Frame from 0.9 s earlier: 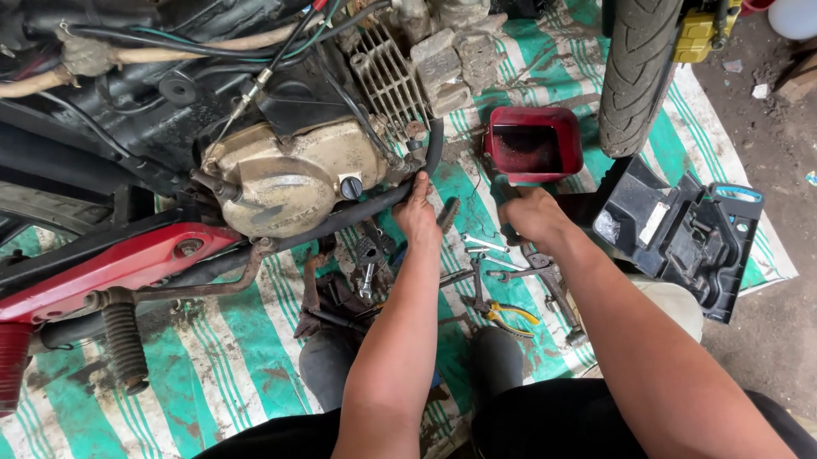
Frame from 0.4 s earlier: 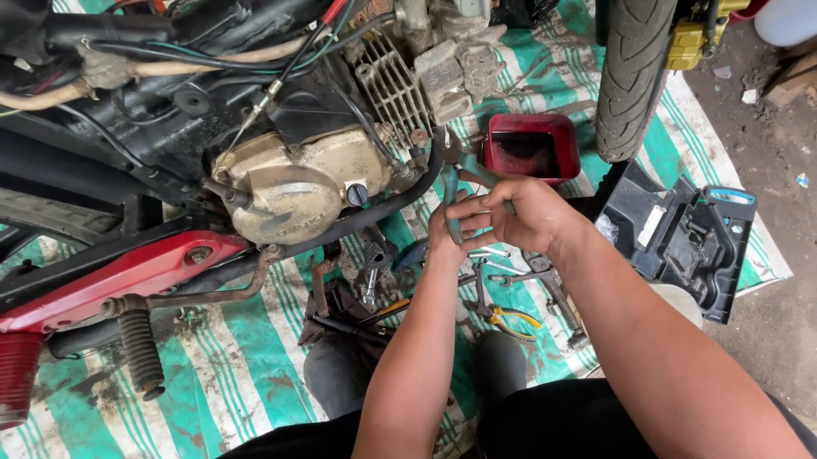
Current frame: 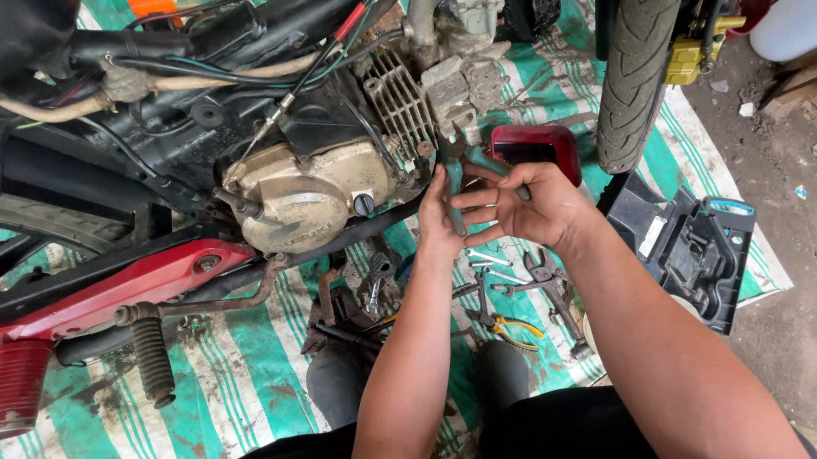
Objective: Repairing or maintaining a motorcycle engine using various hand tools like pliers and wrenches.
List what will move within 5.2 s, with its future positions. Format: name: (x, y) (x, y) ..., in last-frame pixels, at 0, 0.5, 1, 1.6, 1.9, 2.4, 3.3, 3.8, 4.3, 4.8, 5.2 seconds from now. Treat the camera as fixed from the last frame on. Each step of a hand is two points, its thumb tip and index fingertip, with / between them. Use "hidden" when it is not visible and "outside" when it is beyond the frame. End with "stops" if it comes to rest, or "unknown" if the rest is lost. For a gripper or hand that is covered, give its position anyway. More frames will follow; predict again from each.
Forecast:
green-handled cutting pliers: (462, 170) (469, 176) (451, 282) (433, 295) (441, 310) stops
yellow-handled pliers: (507, 326) (507, 326) (507, 326) (495, 319) (496, 338) (503, 273) (466, 181) (455, 182) (535, 310) (516, 326) (509, 326)
left hand: (432, 165)/(461, 172) (458, 171)/(462, 163) (456, 272)/(443, 270) (446, 323)/(424, 314) (465, 320)/(437, 300) (495, 248)/(489, 249) (463, 166)/(463, 170) (451, 162)/(454, 169) (460, 297)/(445, 289) (451, 336)/(418, 317) (449, 338)/(416, 316)
right hand: (506, 181)/(472, 167) (516, 189)/(465, 174) (536, 304)/(530, 292) (500, 337)/(513, 309) (503, 344)/(512, 329) (497, 294)/(493, 272) (465, 185)/(461, 183) (446, 183)/(447, 186) (539, 319)/(539, 319) (519, 358)/(529, 345) (514, 347)/(515, 334)

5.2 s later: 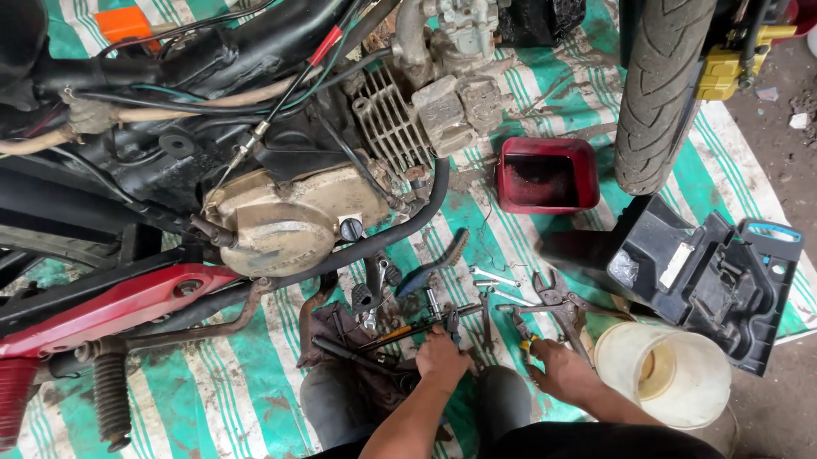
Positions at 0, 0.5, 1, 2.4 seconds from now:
left hand: (465, 352)/(432, 327) (468, 354)/(437, 333) (451, 360)/(437, 349) (421, 401)/(420, 356)
right hand: (532, 369)/(534, 355) (521, 380)/(532, 375) (543, 347)/(546, 331) (464, 220)/(462, 215)

